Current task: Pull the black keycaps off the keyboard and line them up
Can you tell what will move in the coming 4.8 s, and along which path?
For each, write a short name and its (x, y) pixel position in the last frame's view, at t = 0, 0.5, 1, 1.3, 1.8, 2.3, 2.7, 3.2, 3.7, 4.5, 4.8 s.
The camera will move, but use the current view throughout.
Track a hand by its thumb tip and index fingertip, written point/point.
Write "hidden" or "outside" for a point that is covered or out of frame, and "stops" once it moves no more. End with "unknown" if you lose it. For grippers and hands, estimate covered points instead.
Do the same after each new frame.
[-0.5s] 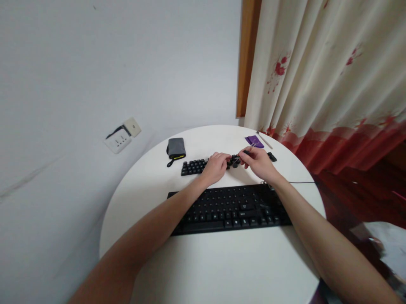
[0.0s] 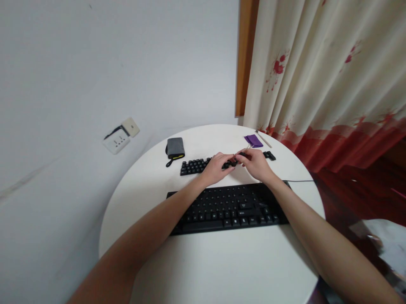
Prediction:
wire keycap puller: (243, 155) (241, 155) (241, 155) (244, 155) (243, 155) (244, 156) (259, 145) (256, 147) stops
black keycap: (233, 163) (231, 166) (231, 166) (233, 167) (236, 169) (235, 170) (234, 171) (230, 168) (229, 167) hidden hidden
left hand: (234, 168)/(237, 158) (233, 170)/(234, 159) (233, 170)/(233, 158) (235, 170)/(236, 166) (236, 171)/(238, 168) (233, 163)/(233, 160) (237, 174)/(237, 169) (233, 170)/(232, 169) stops
right hand: (236, 157)/(234, 158) (234, 157)/(235, 160) (235, 156)/(237, 162) (236, 156)/(238, 160) (238, 157)/(239, 160) (240, 158)/(240, 162) (252, 146)/(251, 150) (248, 146)/(249, 150) stops

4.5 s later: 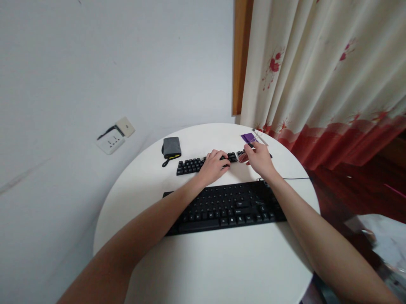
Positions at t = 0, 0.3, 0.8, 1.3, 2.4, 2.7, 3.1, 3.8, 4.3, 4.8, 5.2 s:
wire keycap puller: (251, 145) (250, 144) (251, 145) (251, 145) (250, 145) (251, 144) (242, 173) (260, 196) (258, 196) (252, 195) (253, 190)
right hand: (245, 146)/(244, 149) (245, 145)/(244, 149) (245, 145)/(244, 149) (244, 145)/(244, 148) (243, 144)/(245, 149) (243, 146)/(245, 151) (238, 179)/(240, 184) (256, 192)/(263, 194) (253, 194)/(258, 197) (244, 197)/(246, 199) (244, 188)/(247, 196)

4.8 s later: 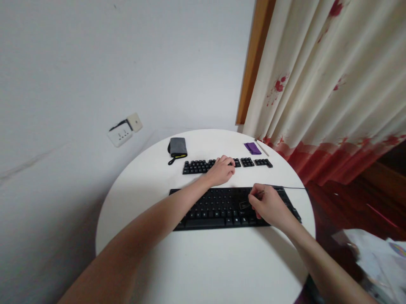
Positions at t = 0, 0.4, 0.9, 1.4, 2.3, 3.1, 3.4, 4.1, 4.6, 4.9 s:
wire keycap puller: (256, 198) (257, 194) (270, 186) (246, 162) (264, 161) (274, 156) (274, 156) (272, 157) stops
wide black keycap: hidden hidden (255, 194) (235, 169) (231, 166) (239, 171) (240, 170) (240, 172) (239, 172) (237, 169)
left hand: (231, 172)/(233, 176) (231, 172)/(232, 176) (233, 170)/(238, 172) (239, 172)/(237, 170) (240, 168)/(240, 165) (239, 173)/(240, 171) (241, 172)/(241, 171) (243, 174)/(245, 173) (242, 173)/(243, 174) (240, 171)/(240, 170)
right hand: (249, 199)/(251, 201) (249, 191)/(252, 199) (263, 180)/(266, 188) (243, 159)/(243, 164) (259, 163)/(258, 167) (267, 153)/(265, 159) (267, 154)/(264, 159) stops

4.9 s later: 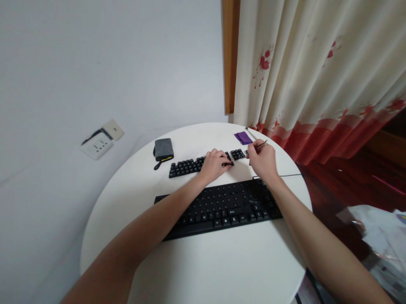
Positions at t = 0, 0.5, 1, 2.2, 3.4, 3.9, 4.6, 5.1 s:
wire keycap puller: (258, 147) (257, 147) (257, 147) (264, 141) (248, 202) (254, 190) (270, 188) (289, 182)
black keyboard: (217, 207) (217, 207) (217, 207) (219, 207) (198, 219) stops
black keycap: hidden hidden hidden hidden hidden (243, 203) (256, 190) (250, 157)
left hand: (231, 165)/(231, 164) (230, 165)/(229, 163) (230, 164)/(229, 160) (237, 235)/(240, 189) (247, 221)/(244, 211) (252, 215)/(246, 210) (254, 205)/(259, 201) (254, 161)/(255, 156)
right hand: (250, 145)/(249, 151) (250, 145)/(249, 151) (250, 145)/(249, 151) (257, 140)/(255, 138) (248, 207)/(246, 211) (251, 190)/(256, 199) (265, 192)/(264, 196) (286, 181)/(283, 187)

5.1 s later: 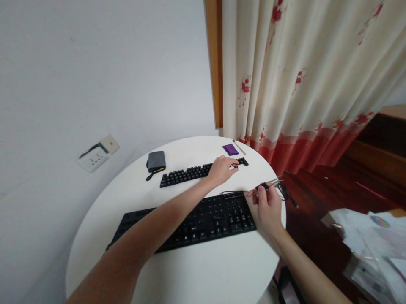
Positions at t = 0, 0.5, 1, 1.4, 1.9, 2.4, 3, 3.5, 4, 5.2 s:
wire keycap puller: (263, 187) (261, 188) (259, 188) (258, 188) (253, 192) (238, 206) (250, 192) (254, 146) (250, 154) (259, 153)
black keycap: hidden hidden hidden hidden hidden hidden (239, 205) (245, 155) (243, 160) (243, 171)
left hand: (238, 170)/(239, 165) (238, 170)/(236, 166) (238, 168)/(234, 160) (237, 168)/(233, 160) (234, 162)/(235, 158) (234, 163)/(238, 160) (235, 163)/(239, 161) (240, 163)/(239, 157) (242, 164)/(243, 155) (244, 173)/(244, 168)
right hand: (260, 185)/(259, 191) (257, 188)/(257, 195) (257, 189)/(255, 196) (255, 189)/(253, 196) (250, 193)/(248, 199) (236, 208)/(238, 214) (246, 193)/(246, 203) (251, 147)/(251, 152) (247, 155)/(247, 159) (256, 153)/(254, 158)

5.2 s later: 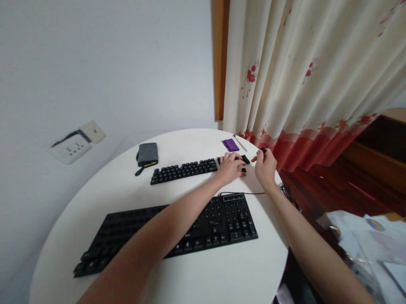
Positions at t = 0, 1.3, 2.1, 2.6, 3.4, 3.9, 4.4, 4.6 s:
wire keycap puller: (263, 151) (261, 150) (259, 151) (259, 151) (250, 195) (248, 203) stops
black keycap: (244, 170) (239, 164) (239, 162) hidden hidden hidden hidden hidden
left hand: (244, 172)/(245, 167) (233, 166)/(242, 164) (235, 165)/(242, 168) (235, 166)/(233, 160) (235, 160)/(235, 156) stops
right hand: (260, 151)/(257, 156) (258, 151)/(256, 157) (256, 152)/(255, 157) (257, 152)/(255, 157) (248, 198)/(250, 206) (246, 206)/(249, 215) (243, 206)/(246, 214) (242, 203)/(246, 213)

